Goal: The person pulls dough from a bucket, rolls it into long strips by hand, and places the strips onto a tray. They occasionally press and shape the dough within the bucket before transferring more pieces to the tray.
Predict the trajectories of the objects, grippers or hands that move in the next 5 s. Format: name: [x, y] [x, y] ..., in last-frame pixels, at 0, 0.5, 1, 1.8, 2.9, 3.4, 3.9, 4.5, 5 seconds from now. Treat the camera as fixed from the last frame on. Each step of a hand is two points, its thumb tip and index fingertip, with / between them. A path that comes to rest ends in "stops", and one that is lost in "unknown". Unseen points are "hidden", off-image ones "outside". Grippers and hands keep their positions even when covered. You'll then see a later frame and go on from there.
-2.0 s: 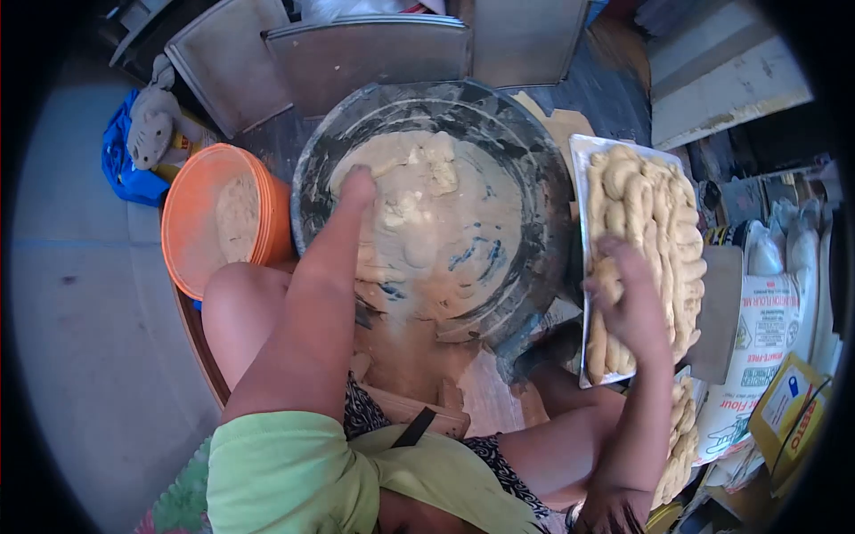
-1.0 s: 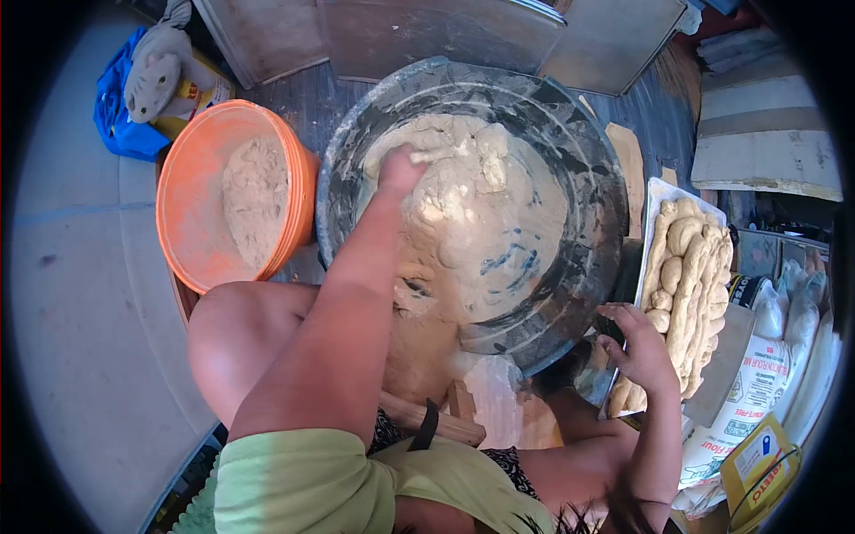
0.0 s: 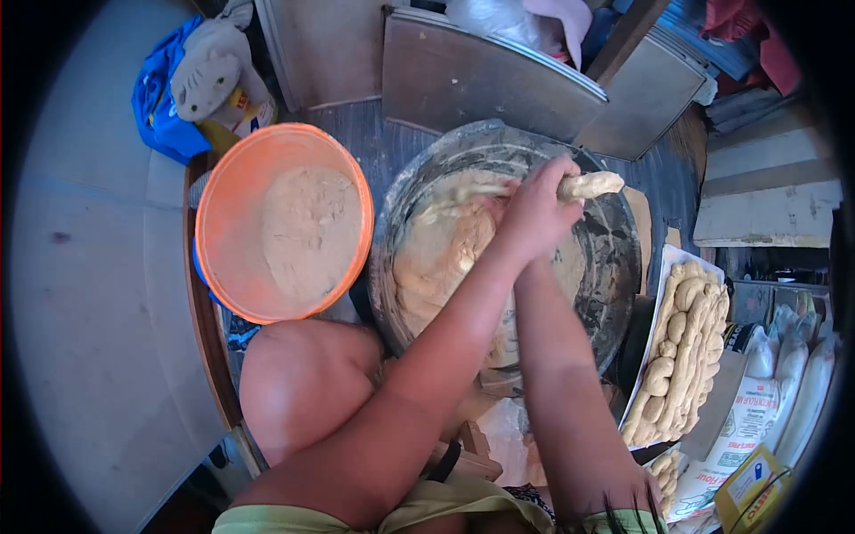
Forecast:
long dough strip: [514, 190] [516, 243] [580, 238] [506, 251] [502, 270] [621, 269] [716, 308] [747, 339] [697, 372]
left hand: [569, 198]/[563, 167] [496, 222]/[494, 204] [573, 233]/[572, 215] [472, 242]/[471, 234] [502, 262]/[490, 257] [622, 248]/[632, 264] unknown
right hand: [516, 185]/[504, 175] [549, 278]/[538, 278] [619, 248]/[590, 254] [503, 273]/[508, 288] [493, 293]/[512, 274] [642, 263]/[649, 251] [542, 384]/[548, 366] [714, 409]/[724, 396] [697, 405]/[695, 397]

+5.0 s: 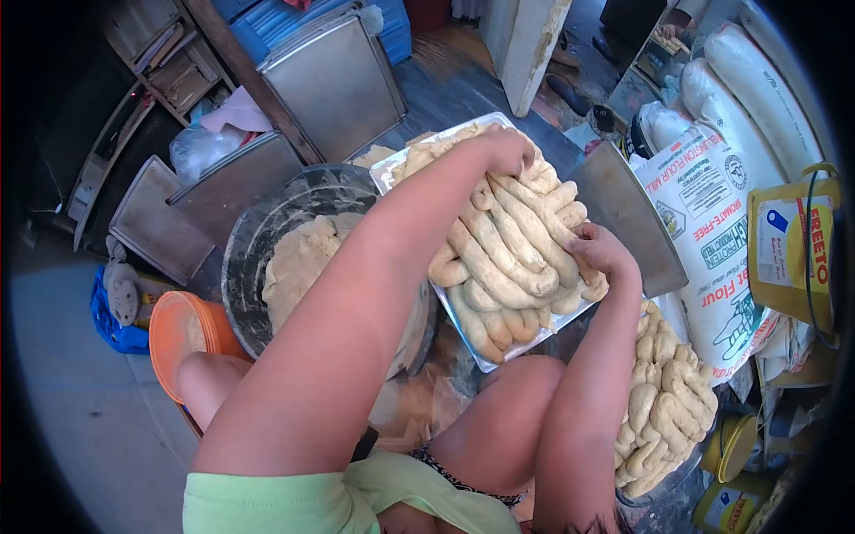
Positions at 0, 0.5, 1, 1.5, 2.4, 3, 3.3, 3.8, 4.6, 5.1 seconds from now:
long dough strip: [545, 214] [538, 191] [535, 198] [519, 192] stops
long dough strip: hidden hidden hidden hidden [265, 229] [254, 220] [240, 222] [241, 229] [278, 229] [278, 235]
floury dough lump: [328, 240] [328, 240] [328, 240] [328, 240] [328, 240] [328, 240] [321, 249] [344, 251] [326, 256] [326, 256]
left hand: [508, 170]/[521, 165] [514, 135]/[526, 124] [509, 171]/[512, 161] [271, 313]/[267, 290] [217, 324]/[217, 296] [227, 323]/[230, 292] [232, 325]/[235, 297] [229, 324]/[233, 294] [233, 324]/[237, 293] [236, 320]/[241, 292]
right hand: [566, 243]/[568, 237] [529, 202]/[540, 174] [537, 198]/[542, 169] [484, 187]/[494, 148] [319, 240]/[329, 223] [337, 260]/[344, 252] [324, 265]/[326, 243] [369, 265]/[378, 260] [338, 230]/[340, 230] [341, 255]/[347, 245]

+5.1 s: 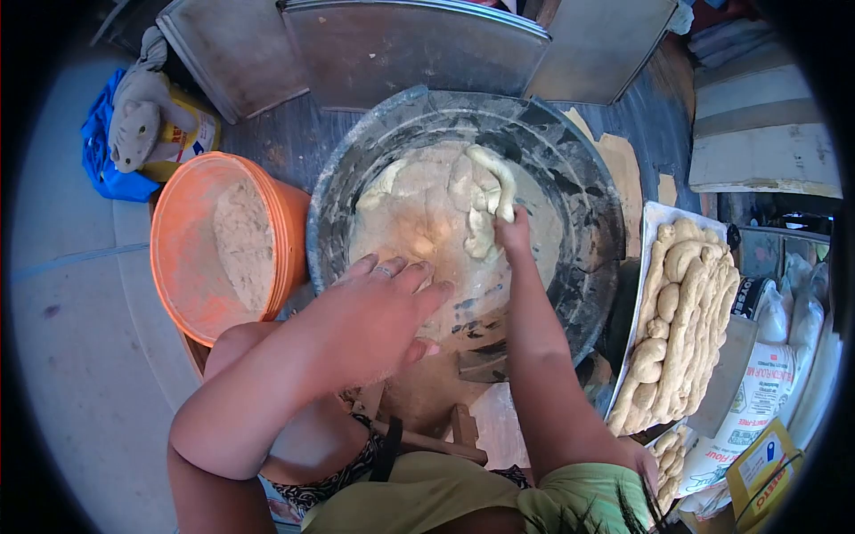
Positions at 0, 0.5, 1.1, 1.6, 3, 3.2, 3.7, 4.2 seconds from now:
long dough strip: [506, 194] [496, 285] [494, 290] [487, 286] [498, 284] [504, 279] stops
left hand: [425, 345]/[441, 285] [429, 359]/[444, 299] [438, 364]/[456, 305] [439, 363]/[454, 307] [450, 366]/[473, 312] [448, 361]/[470, 307] [452, 364]/[469, 311] [454, 366]/[469, 314]
right hand: [495, 217]/[505, 207] [537, 248]/[556, 234] [504, 292]/[512, 288] [474, 253]/[500, 238] [506, 248]/[523, 221] [526, 255]/[557, 250] [491, 307]/[520, 302] [456, 309]/[467, 304]

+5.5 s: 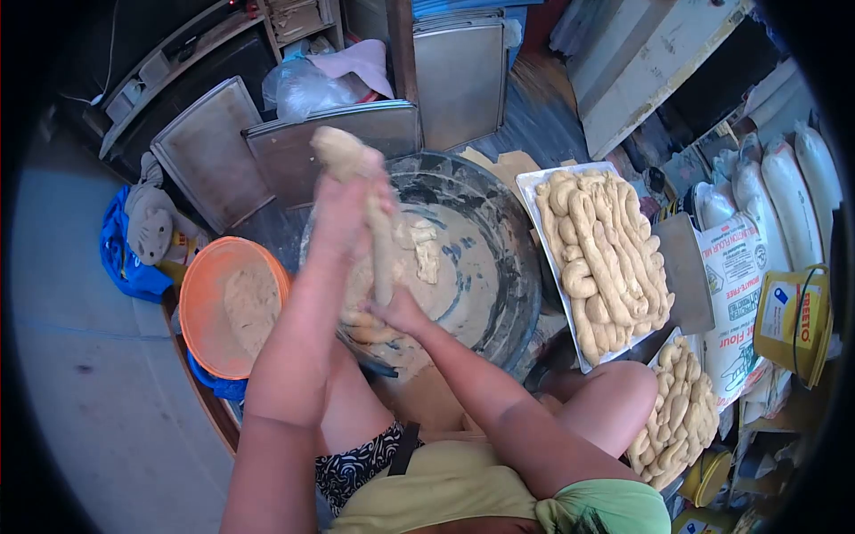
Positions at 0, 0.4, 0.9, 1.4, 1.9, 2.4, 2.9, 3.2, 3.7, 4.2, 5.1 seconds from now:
long dough strip: [377, 220] [537, 238] [696, 274] [694, 294] [674, 292] [666, 293] [659, 291] [644, 285] [674, 279] [665, 278] [633, 271]
left hand: [374, 154]/[377, 159] [421, 120]/[411, 127] [663, 198]/[660, 189] [656, 246]/[654, 241] [630, 303]/[637, 283] [612, 328]/[633, 305] [599, 333]/[619, 303] [587, 290]/[594, 260] [628, 208]/[638, 204] [633, 209]/[637, 200] [377, 303]/[373, 300]
right hand: [364, 305]/[370, 287] [592, 265]/[586, 232] [731, 319]/[731, 308] [724, 332]/[723, 320] [657, 275]/[661, 268] [652, 226]/[663, 219] [630, 218]/[642, 205] [642, 209]/[657, 200] [646, 219]/[648, 207] [636, 219]/[643, 200] [439, 221]/[439, 204]

